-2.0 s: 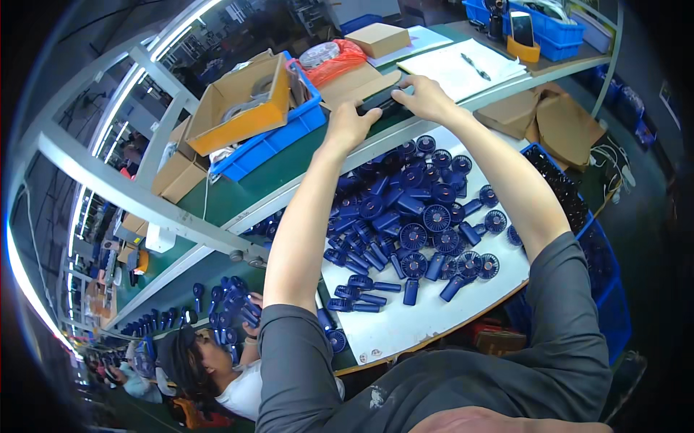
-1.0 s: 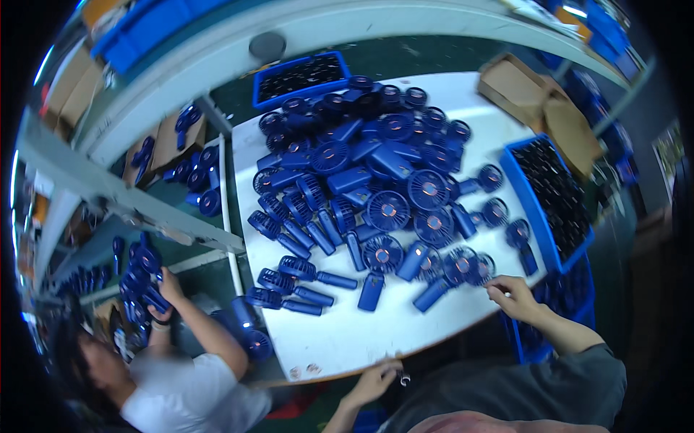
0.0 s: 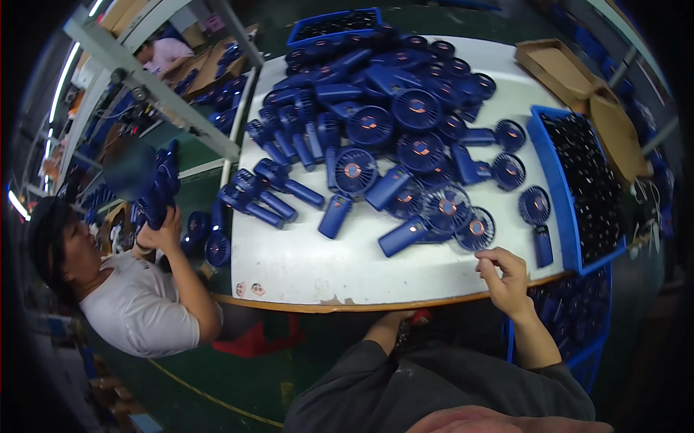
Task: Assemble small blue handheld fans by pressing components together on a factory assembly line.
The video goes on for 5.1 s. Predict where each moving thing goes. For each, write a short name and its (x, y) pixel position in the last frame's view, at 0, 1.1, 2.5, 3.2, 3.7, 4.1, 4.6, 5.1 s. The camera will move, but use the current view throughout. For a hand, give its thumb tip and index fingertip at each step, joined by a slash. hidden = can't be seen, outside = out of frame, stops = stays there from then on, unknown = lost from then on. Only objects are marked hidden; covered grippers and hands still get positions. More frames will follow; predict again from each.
bunch of blue handheld fans: (264, 195) (264, 195) (240, 180) (488, 77) (499, 98) (507, 107) stops
blue handheld fan: hidden hidden hidden hidden hidden hidden (293, 191) (331, 248)
left hand: (422, 301)/(421, 307) (292, 211)/(258, 204) (263, 193)/(234, 190) (489, 112)/(465, 74) (479, 114)/(471, 101) (402, 126)/(387, 99) (312, 189)/(281, 169) (342, 269)/(316, 230)
right hand: (485, 263)/(479, 258) (480, 265)/(476, 259) (473, 266)/(473, 262) (470, 269)/(471, 264) (469, 268)/(469, 263) (464, 262)/(466, 262) (464, 269)/(464, 267) (470, 286)/(480, 257)

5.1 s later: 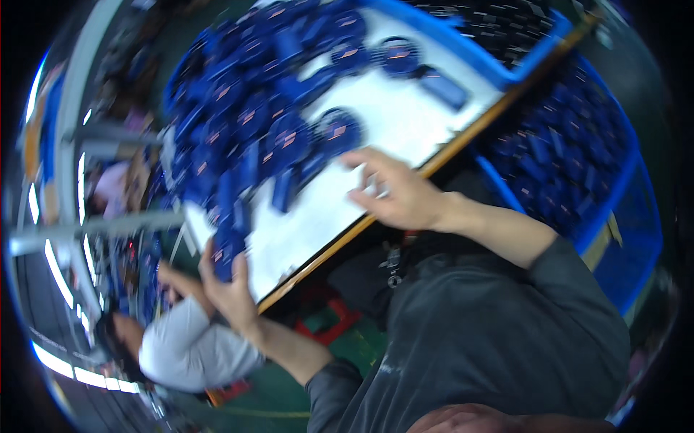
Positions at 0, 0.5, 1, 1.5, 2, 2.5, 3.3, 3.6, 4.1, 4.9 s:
blue handheld fan: (228, 249) (337, 235) (336, 216) (309, 226) (317, 229) (328, 233) (540, 112) (570, 160) (554, 141) hidden
small black plastic clip: hidden hidden hidden hidden (361, 222) (326, 238) (546, 138) (576, 177) hidden hidden
left hand: (243, 258)/(211, 244) (315, 274)/(281, 227) (360, 255)/(365, 201) (365, 247)/(358, 227) (354, 230)/(351, 212) (302, 248)/(359, 210) (367, 223)/(338, 191) (346, 237)/(337, 213) (353, 245)/(349, 226) (365, 256)/(358, 236)
right hand: (352, 199)/(344, 164) (378, 244)/(376, 238) (389, 199)/(372, 178) outside (375, 229)/(342, 216) (350, 241)/(321, 225) (528, 147)/(535, 123) (568, 183)/(579, 167) (555, 155)/(562, 138) (434, 100)/(442, 75)

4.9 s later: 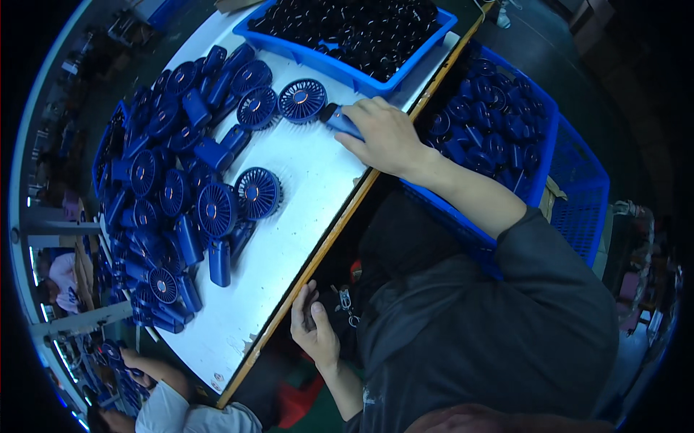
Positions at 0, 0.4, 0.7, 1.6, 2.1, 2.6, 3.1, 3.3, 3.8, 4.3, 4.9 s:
blue handheld fan: (320, 110) (320, 110) (320, 110) (342, 113) (474, 178) (454, 190) stops
blue handheld fan: hidden hidden hidden hidden hidden (142, 344) (293, 308) (293, 308) (292, 311) (318, 294) (272, 282)
left hand: (316, 303)/(304, 286) (322, 301)/(311, 284) (324, 307)/(313, 291) (218, 341)/(207, 333) (148, 326)/(150, 325) (145, 342)/(133, 341) (315, 325)/(284, 291) (316, 324)/(289, 293) (310, 328)/(288, 297) (299, 312)/(289, 280) (327, 296)/(311, 274)
right hand: (344, 135)/(348, 107) (380, 91)/(391, 84) (399, 89)/(409, 83) (378, 136)/(369, 100) (488, 204)/(490, 174) (447, 212)/(445, 200) (386, 231)/(377, 224) (381, 220)/(371, 216) (358, 188)/(356, 181) (358, 314)/(341, 292) (343, 45)/(339, 41)

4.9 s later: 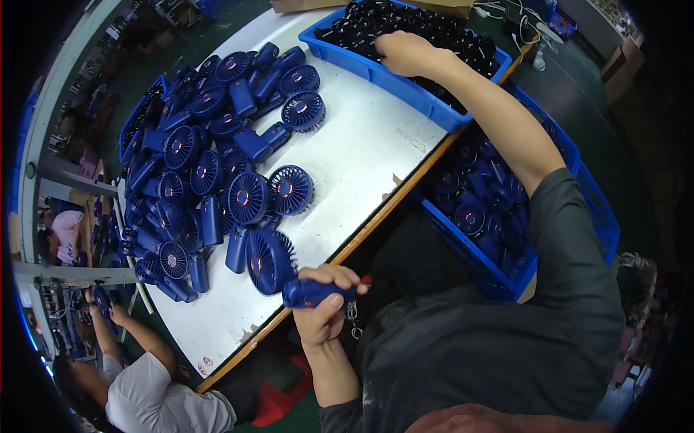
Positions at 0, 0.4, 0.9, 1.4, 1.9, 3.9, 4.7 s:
blue handheld fan: (291, 276) (275, 280) (276, 269) (283, 273) (287, 251) (306, 241) (335, 256)
small black plastic clip: hidden (374, 44) (324, 267) (282, 284) hidden hidden (357, 262)
left hand: (341, 298)/(329, 275) (324, 286)/(314, 268) (305, 276)/(298, 255) (281, 298)/(308, 268) (272, 275)/(299, 243) (328, 263)/(326, 236) (331, 273)/(299, 245)
right hand: (389, 68)/(386, 64) (388, 59)/(376, 47) (335, 277)/(308, 267) (299, 293)/(298, 278) (309, 296)/(289, 270) (340, 287)/(321, 242) (367, 283)/(357, 240)

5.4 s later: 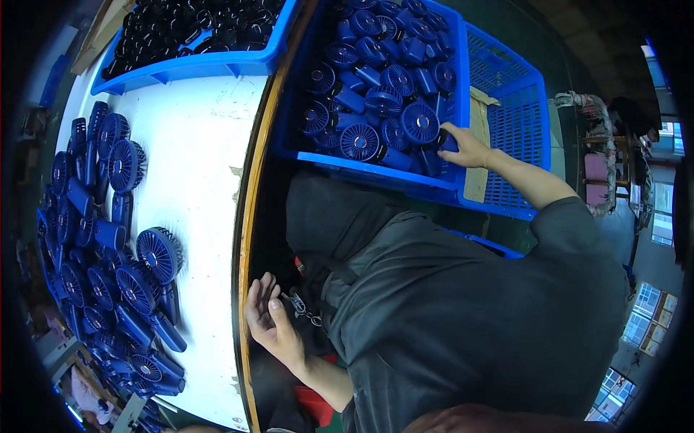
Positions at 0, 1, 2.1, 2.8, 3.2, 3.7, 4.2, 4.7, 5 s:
blue handheld fan: hidden (158, 381) (226, 327) (218, 342) (210, 329) (210, 318) (224, 317) (225, 306) (235, 272)
small black plastic clip: hidden hidden hidden hidden (156, 34) (206, 323) (212, 347) (220, 343) (252, 310)
left hand: (273, 298)/(256, 280) (163, 391)/(169, 396) (203, 366)/(202, 302) (250, 347)/(228, 340) (232, 328)/(216, 313) (224, 323)/(206, 310) (250, 340)/(238, 307) (208, 350)/(203, 306) (252, 317)/(183, 322)
right hand: (443, 153)/(439, 132) (302, 243)/(293, 246) (265, 352)/(245, 327) (199, 33)/(198, 31) (164, 38)/(148, 32) (223, 314)/(187, 329) (225, 331)/(203, 342) (245, 342)/(206, 341) (283, 320)/(243, 305)

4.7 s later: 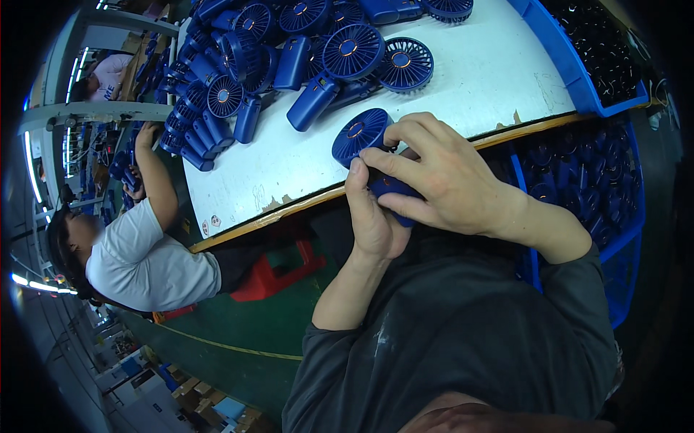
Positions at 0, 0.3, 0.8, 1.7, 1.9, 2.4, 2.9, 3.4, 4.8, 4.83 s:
blue handheld fan: (371, 155) (433, 154) (612, 203) hidden hidden hidden hidden hidden hidden hidden
blue handheld fan: hidden hidden hidden (218, 186) (287, 191) (425, 175) (439, 133) (395, 133) (443, 163) (478, 170)
small black plastic clip: (376, 173) (438, 191) (598, 219) hidden hidden hidden hidden hidden hidden hidden
left hand: (348, 161)/(392, 137) (444, 196)/(386, 122) (165, 163)/(143, 167) (215, 196)/(218, 153) (278, 216)/(280, 148) (386, 159)/(415, 141) (466, 200)/(471, 161) (446, 175)/(439, 149) (469, 194)/(458, 143) (487, 208)/(466, 137)
right hand: (392, 199)/(373, 156) (425, 223)/(416, 177) (587, 215)/(596, 213) (570, 187)/(570, 162) (580, 174)/(577, 152) (432, 236)/(441, 202) (552, 25)/(544, 18) (557, 2)/outside (443, 214)/(450, 160) (449, 218)/(457, 166)

